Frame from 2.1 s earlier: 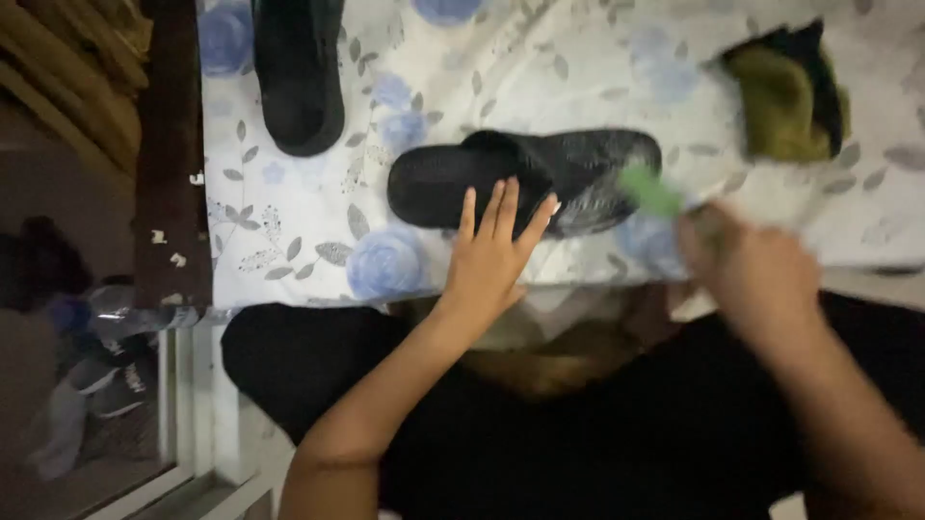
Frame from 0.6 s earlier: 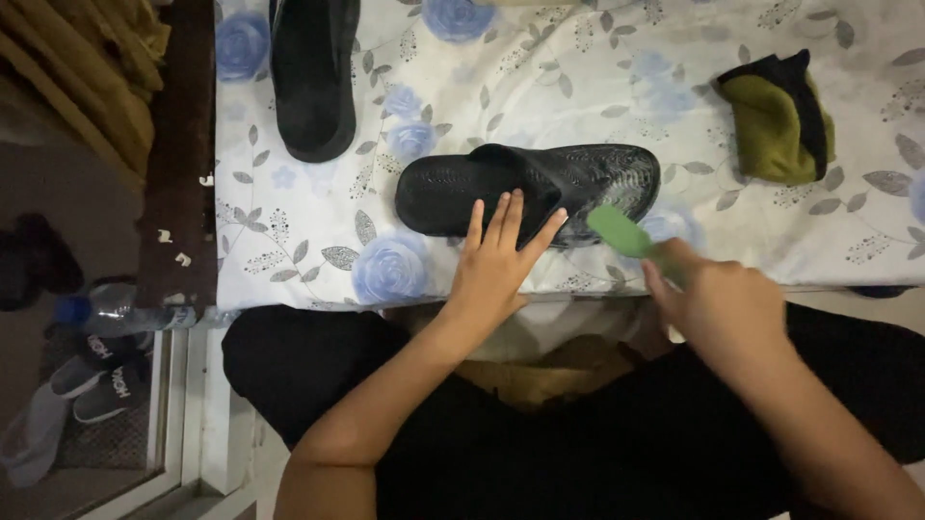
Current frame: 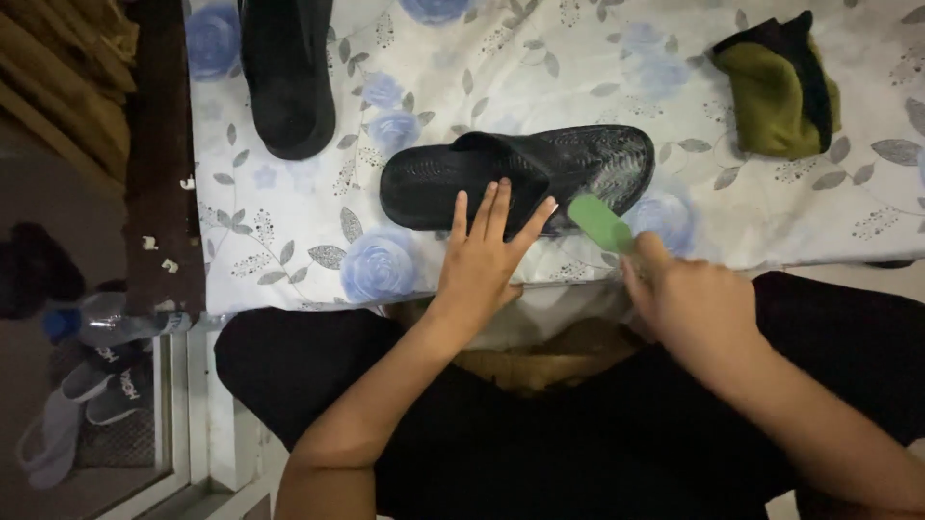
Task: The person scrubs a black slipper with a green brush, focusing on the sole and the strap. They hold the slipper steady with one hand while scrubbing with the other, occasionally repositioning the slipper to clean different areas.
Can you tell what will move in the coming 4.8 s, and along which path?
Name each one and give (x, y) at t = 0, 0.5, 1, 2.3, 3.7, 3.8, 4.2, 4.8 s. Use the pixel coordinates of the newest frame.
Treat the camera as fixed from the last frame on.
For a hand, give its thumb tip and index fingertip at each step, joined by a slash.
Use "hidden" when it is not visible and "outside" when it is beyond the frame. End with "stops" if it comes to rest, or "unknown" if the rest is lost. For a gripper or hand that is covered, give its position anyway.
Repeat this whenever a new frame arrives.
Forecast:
green scrub brush: (617, 237) (671, 187) (620, 240) (620, 235) (674, 144) (666, 143) (645, 139) (634, 209)
right hand: (633, 261)/(658, 251) (685, 203)/(713, 204) (639, 261)/(660, 245) (640, 258)/(663, 250) (690, 170)/(720, 158) (672, 165)/(699, 152) (653, 161)/(684, 148) (640, 229)/(671, 223)

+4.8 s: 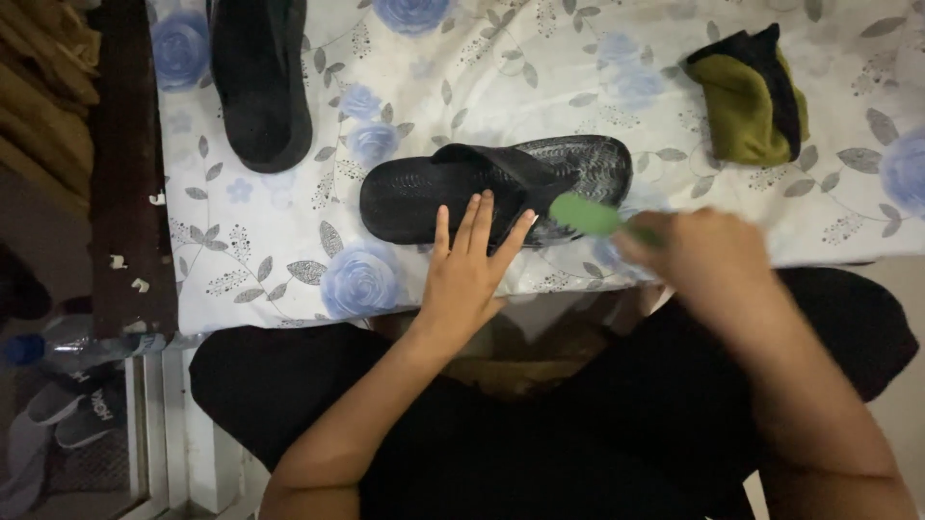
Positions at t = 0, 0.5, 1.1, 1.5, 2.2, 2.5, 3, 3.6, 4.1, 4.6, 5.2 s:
green scrub brush: (607, 222) (655, 186) (647, 183) (658, 174) (645, 174) (648, 189) (588, 251) (636, 207) (614, 217) (583, 248) (567, 257)
left hand: (505, 300)/(527, 213) (496, 298)/(530, 210) (506, 299)/(525, 209) (507, 299)/(527, 210) (505, 303)/(525, 213) (503, 301)/(522, 211) (501, 302)/(522, 213) (502, 303)/(522, 214) (492, 302)/(527, 212) (492, 300)/(528, 208) (495, 264)/(518, 208)
right hand: (613, 242)/(641, 236) (657, 218)/(675, 203) (654, 203)/(680, 204) (667, 194)/(696, 190) (653, 194)/(678, 199) (658, 208)/(686, 210) (601, 273)/(621, 262) (642, 240)/(676, 223) (641, 252)/(635, 229) (600, 276)/(610, 261) (579, 281)/(588, 265)

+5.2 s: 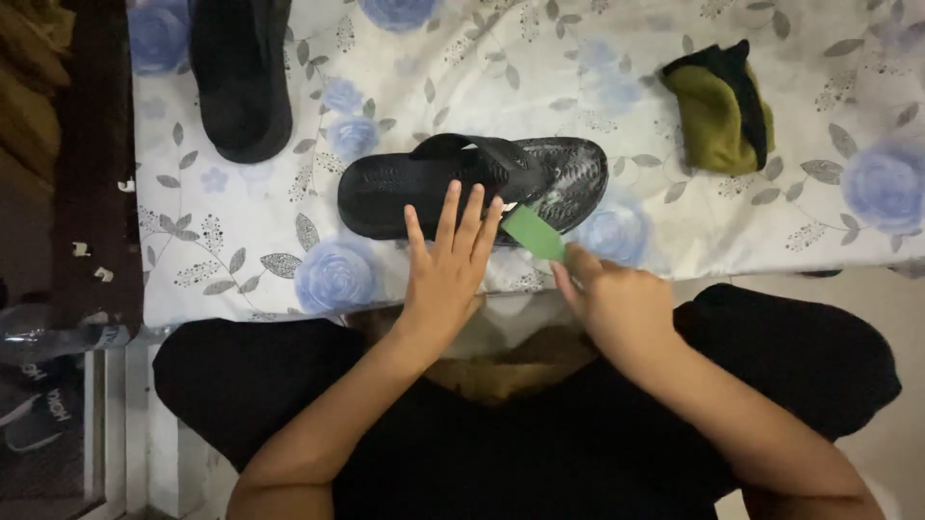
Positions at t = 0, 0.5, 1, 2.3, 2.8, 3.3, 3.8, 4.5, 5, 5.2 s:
green scrub brush: (551, 247) (582, 211) (602, 221) (577, 253) (622, 198) (556, 242) (545, 246) (579, 211) (594, 208) (597, 209)
left hand: (479, 254)/(501, 197) (473, 299)/(507, 196) (482, 278)/(498, 201) (477, 284)/(497, 203) (477, 290)/(498, 204) (478, 291)/(500, 203) (476, 288)/(502, 208) (486, 291)/(498, 211) stops
right hand: (563, 272)/(572, 256) (605, 254)/(607, 221) (610, 255)/(643, 228) (590, 282)/(605, 270) (624, 225)/(644, 212) (568, 273)/(577, 249) (558, 272)/(568, 253) (588, 219)/(604, 211) (606, 224)/(626, 214) (609, 223)/(639, 216)

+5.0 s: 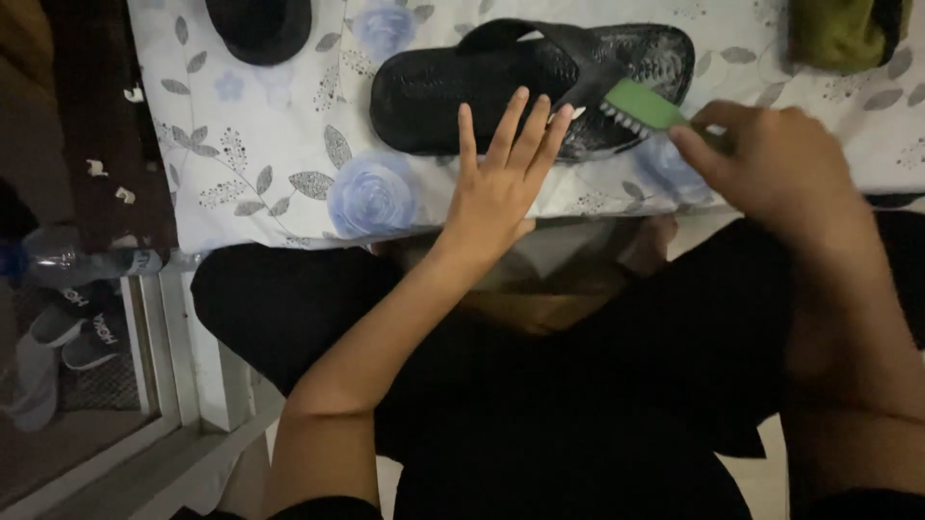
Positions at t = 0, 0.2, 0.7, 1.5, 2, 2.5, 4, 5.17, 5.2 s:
green scrub brush: (669, 118) (674, 120) (640, 159) (726, 84) (619, 172) (724, 101) (614, 163) (719, 81) (716, 83)
left hand: (532, 214)/(564, 112) (530, 213)/(561, 109) (527, 218)/(561, 106) (533, 215)/(559, 99) (519, 220)/(564, 97) (534, 214)/(557, 98) (536, 218)/(560, 103) (530, 215)/(578, 124) (530, 215)/(578, 124)
right hand: (684, 138)/(707, 127) (689, 136)/(727, 128) (656, 185)/(670, 174) (732, 111)/(769, 115) (640, 202)/(647, 191) (732, 131)/(763, 131) (627, 190)/(650, 172) (717, 121)/(744, 128) (721, 112)/(749, 118)

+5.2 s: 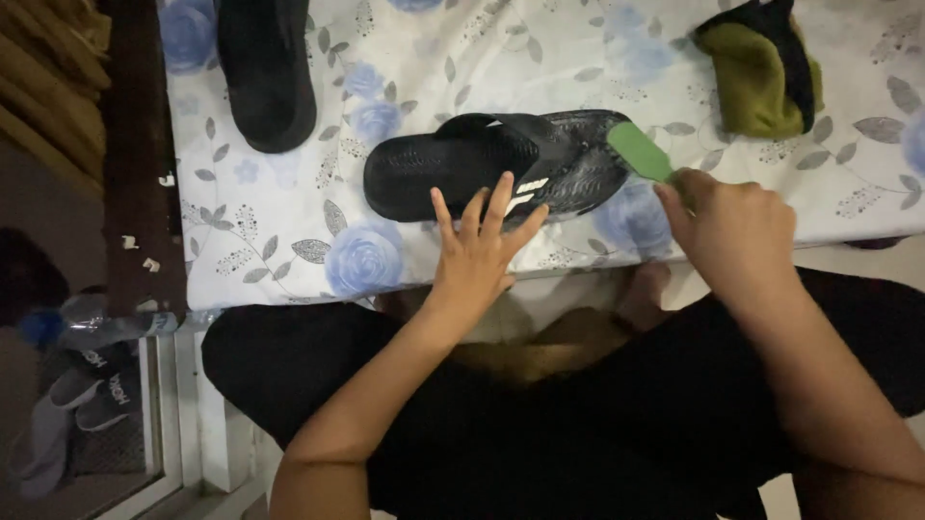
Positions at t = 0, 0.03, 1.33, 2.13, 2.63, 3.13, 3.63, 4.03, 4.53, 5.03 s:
green scrub brush: (656, 168) (654, 169) (635, 148) (614, 219) (658, 177) (605, 235) (626, 195) (574, 228) (573, 223) (661, 174)
left hand: (512, 281)/(544, 204) (512, 281)/(544, 204) (503, 272)/(540, 216) (503, 259)/(537, 216) (500, 283)/(540, 215) (503, 285)/(539, 215) (505, 284)/(528, 213) (507, 277)/(531, 203) (505, 281)/(525, 201) (519, 289)/(528, 206)
right hand: (659, 200)/(685, 204) (661, 192)/(687, 196) (634, 171)/(656, 172) (640, 253)/(644, 241) (661, 207)/(682, 200) (624, 262)/(631, 243) (650, 249)/(646, 208) (591, 257)/(598, 238) (579, 248)/(593, 234) (668, 198)/(693, 187)

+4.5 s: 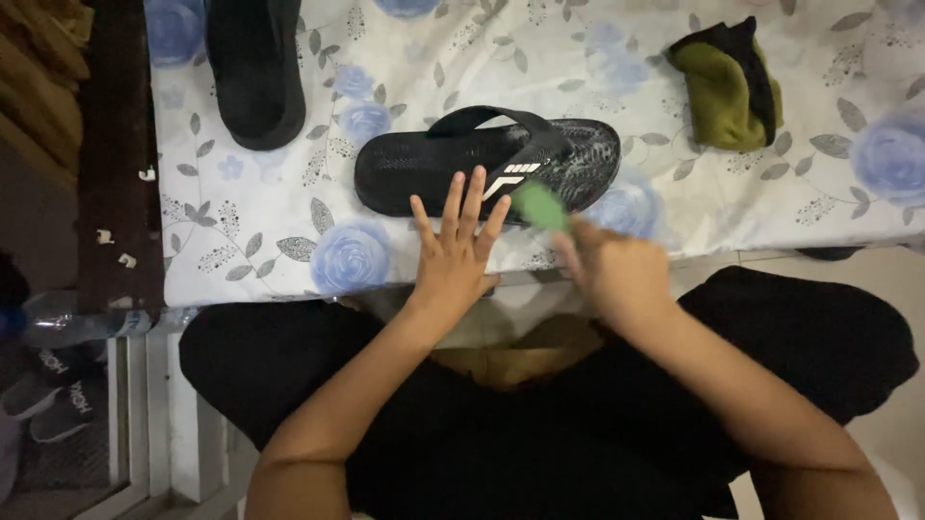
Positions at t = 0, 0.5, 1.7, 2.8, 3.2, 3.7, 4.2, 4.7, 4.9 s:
green scrub brush: (554, 217) (637, 170) (592, 231) (634, 174) (610, 189) (629, 203) (567, 235) (605, 197) (550, 242)
left hand: (488, 275)/(507, 194) (501, 282)/(511, 199) (494, 284)/(506, 209) (494, 285)/(506, 207) (494, 283)/(504, 205) (495, 287)/(503, 208) (495, 286)/(501, 208) (491, 278)/(489, 216) (485, 256)/(487, 223)
right hand: (560, 241)/(573, 228) (643, 192)/(667, 183) (614, 256)/(620, 233) (643, 195)/(663, 174) (626, 216)/(654, 216) (639, 230)/(663, 221) (583, 262)/(601, 233) (619, 219)/(636, 201) (576, 259)/(583, 236)

